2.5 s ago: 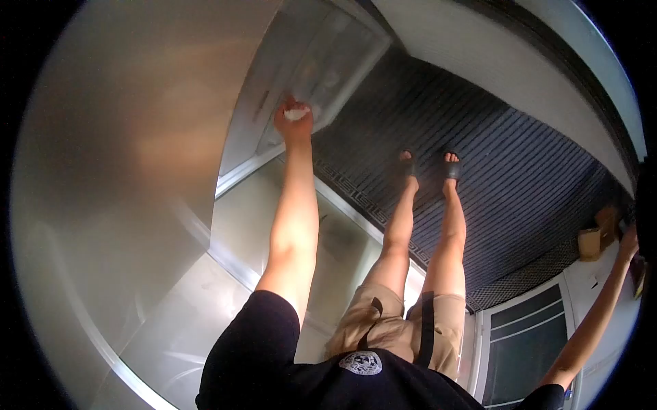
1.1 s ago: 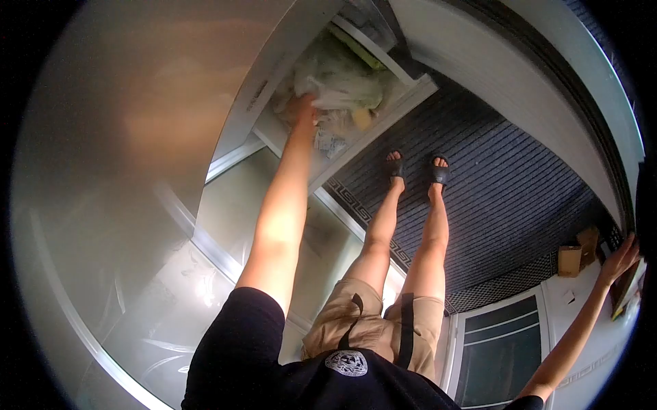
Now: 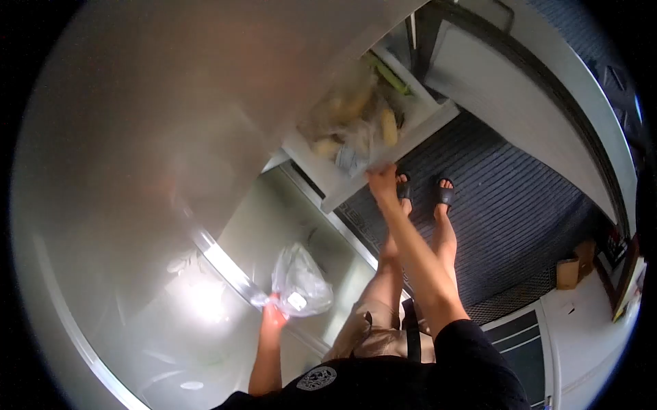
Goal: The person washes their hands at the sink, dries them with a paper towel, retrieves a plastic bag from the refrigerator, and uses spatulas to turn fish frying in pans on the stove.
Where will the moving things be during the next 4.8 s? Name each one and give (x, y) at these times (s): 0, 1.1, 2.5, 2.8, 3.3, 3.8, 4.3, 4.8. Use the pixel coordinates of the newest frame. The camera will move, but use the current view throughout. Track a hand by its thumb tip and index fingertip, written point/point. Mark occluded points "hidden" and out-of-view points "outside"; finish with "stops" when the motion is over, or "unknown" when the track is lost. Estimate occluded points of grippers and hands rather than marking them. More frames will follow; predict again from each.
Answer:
translucent plastic bag of vegetables: (299, 282) (320, 285) (326, 272) (327, 274) (333, 281) (340, 275) (337, 271) (343, 275)
translucent freezer drawer: (368, 128) (305, 139) hidden hidden hidden hidden hidden hidden
short silver freezer door: (534, 118) (492, 108) (296, 189) stops
large silver refrigerator door: (174, 92) (174, 92) (174, 92) (73, 113) (66, 114) hidden hidden (39, 221)
left hand: (277, 293)/(284, 285) (300, 299)/(304, 299) (312, 296)/(315, 293) (314, 297)/(318, 293) (319, 298)/(322, 294) (324, 295)/(326, 290) (322, 291)/(324, 286) (332, 297)/(332, 292)
right hand: (367, 169)/(383, 162) (599, 175)/(610, 159) (210, 305)/(205, 297) (155, 289)/(139, 277) (175, 290)/(162, 279) (337, 354)/(341, 346) (388, 357)/(405, 354) (352, 366)/(334, 357)

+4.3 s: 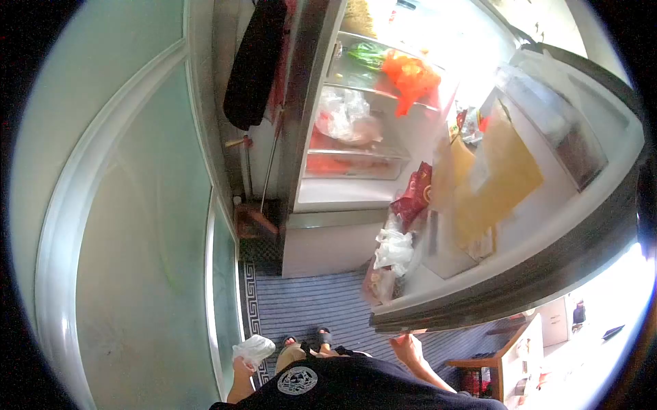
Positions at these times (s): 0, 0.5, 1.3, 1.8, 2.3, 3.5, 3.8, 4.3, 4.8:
translucent plastic bag of vegetables: (254, 351) (265, 351) (413, 277) (500, 236) (510, 215) (503, 194) (512, 191) stops
metal spatula with green handle: hidden hidden (510, 192) (510, 192) (510, 192) (543, 184) (539, 178) stops
large silver refrigerator door: (503, 205) (388, 130) (445, 161) (445, 161) hidden hidden hidden hidden hidden
left hand: (243, 354)/(245, 352) (264, 357)/(263, 354) (433, 265)/(434, 266) (513, 221)/(513, 221) (525, 204)/(524, 203) (517, 187)/(515, 181) (528, 194)/(527, 190) (528, 198)/(527, 198) (524, 189)/(522, 185)
right hand: (390, 340)/(400, 337) (380, 332)/(375, 317) (497, 297)/(496, 294) (519, 288)/(521, 287) (516, 208)/(516, 207) (551, 192)/(549, 189) (546, 181)/(544, 180) stops

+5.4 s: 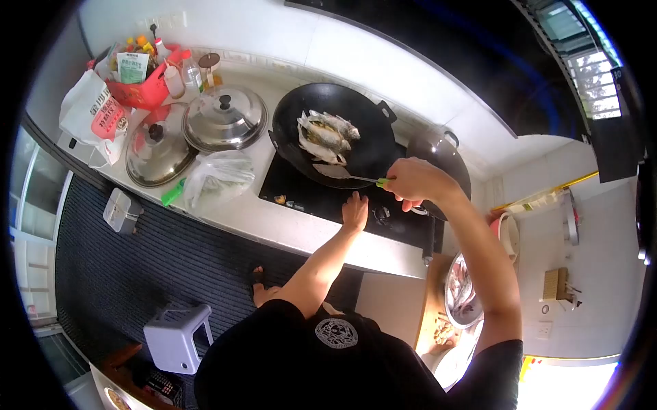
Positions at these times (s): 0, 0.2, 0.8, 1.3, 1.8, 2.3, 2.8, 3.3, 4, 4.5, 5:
metal spatula with green handle: (357, 177) (343, 176) (328, 159) (334, 141) (340, 172) (344, 185) (362, 192) (386, 178) (462, 225) (479, 205) (478, 201)
small whole fish: (321, 153) (321, 153) (322, 143) (332, 125) (330, 152) (332, 148) (337, 146) (356, 127) (440, 186) (434, 183) (436, 169)
small golden-brown fish: (324, 137) (324, 137) (324, 137) (334, 110) (332, 140) stops
left hand: (364, 205)/(362, 200) (357, 235)/(360, 224) (192, 285)/(192, 282) (187, 300)/(188, 302) (190, 297)/(193, 301) (189, 292)/(191, 293) (212, 319)/(212, 319) (226, 328)/(225, 329) (227, 313)/(226, 315) (245, 321)/(244, 323) (249, 324)/(248, 326)
right hand: (390, 186)/(398, 193) (374, 178)/(383, 189) (339, 178)/(348, 178) (338, 162)/(344, 165) (352, 193)/(355, 191) (358, 217)/(365, 206) (376, 227)/(382, 213) (399, 212)/(405, 198) (469, 251)/(472, 243) (490, 211)/(490, 214) (492, 214)/(492, 218)

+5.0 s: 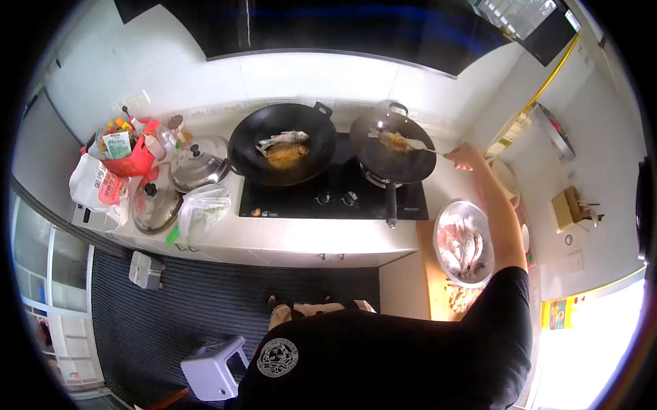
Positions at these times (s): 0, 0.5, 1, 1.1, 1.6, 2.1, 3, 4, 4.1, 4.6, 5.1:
metal spatula with green handle: (430, 151) (330, 155) (278, 163) (275, 160) (273, 177) (277, 174) (394, 170) (364, 156) (325, 153) (270, 166) (269, 144)
small golden-brown fish: (285, 153) (285, 153) (284, 151) (283, 147) (278, 160) (274, 149) (388, 155) (376, 158) stops
small silvery fish: (284, 138) (284, 138) (284, 138) (284, 138) (284, 138) (284, 138) (284, 138) (284, 138) (284, 138) (284, 138) (279, 120)
left hand: (266, 335)/(266, 337) (235, 325)/(237, 327) (209, 327)/(209, 327) (207, 325)/(206, 324) (200, 313)/(202, 315) (200, 311)/(201, 313) (223, 323)/(224, 325) (206, 315)/(209, 317) (205, 317)/(209, 319) (202, 333)/(201, 336) (198, 330)/(198, 333)
right hand: (448, 157)/(451, 161) (363, 168)/(366, 167) (285, 168)/(293, 170) (281, 169)/(289, 169) (281, 194)/(289, 189) (287, 196)/(297, 187) (403, 181)/(409, 179) (378, 174)/(386, 176) (346, 172)/(355, 171) (279, 174)/(287, 174) (275, 161)/(281, 157)

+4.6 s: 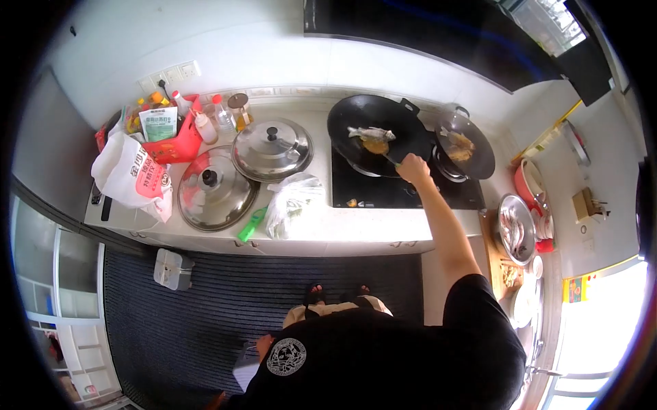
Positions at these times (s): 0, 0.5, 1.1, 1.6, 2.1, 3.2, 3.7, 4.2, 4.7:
metal spatula with green handle: (389, 158) (383, 136) (428, 154) (490, 177) (491, 177) (485, 169) (497, 171) (470, 163) (481, 169)
small silvery fish: (373, 134) (370, 111) (406, 121) (472, 150) (458, 150) stops
left hand: (272, 336)/(270, 340) (267, 333)/(267, 337) (274, 321)/(270, 320) (283, 314)/(283, 313) (297, 318)/(297, 318) (298, 314)/(300, 316) (288, 317)/(290, 317) (274, 320)/(276, 321) (268, 320)/(270, 320)
right hand: (402, 167)/(407, 167) (391, 153)/(393, 150) (443, 177)/(447, 172) (502, 198)/(505, 193) (506, 182)/(509, 185) (495, 182)/(497, 181) (501, 187)/(504, 187) (478, 177)/(479, 177) (494, 186)/(494, 185)

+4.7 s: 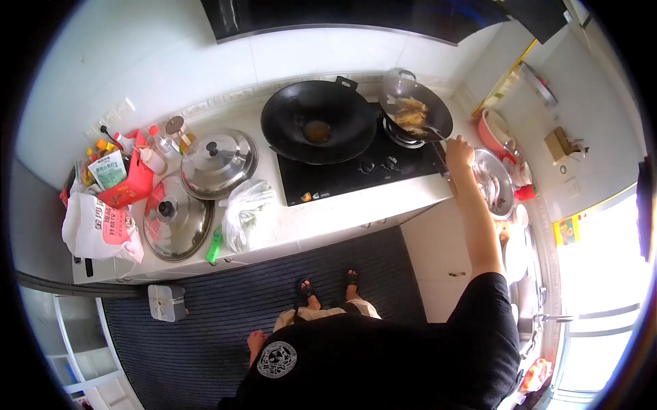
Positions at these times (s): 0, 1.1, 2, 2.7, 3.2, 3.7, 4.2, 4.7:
metal spatula with green handle: (434, 131) (455, 137) (457, 129) (354, 146) (315, 124) (323, 119) (351, 128) (360, 126)
left hand: (261, 330)/(263, 329) (350, 223)/(347, 224) (376, 208)/(371, 203) (258, 337)/(260, 338) (244, 324)/(247, 327) (264, 321)/(266, 322) (263, 290)/(265, 292) (275, 315)/(275, 317)
right hand: (452, 147)/(452, 146) (471, 161)/(473, 152) (470, 156)/(473, 148) (380, 146)/(381, 141) (334, 141)/(336, 137) (344, 138)/(346, 132) (378, 153)/(379, 144) (388, 152)/(390, 141)

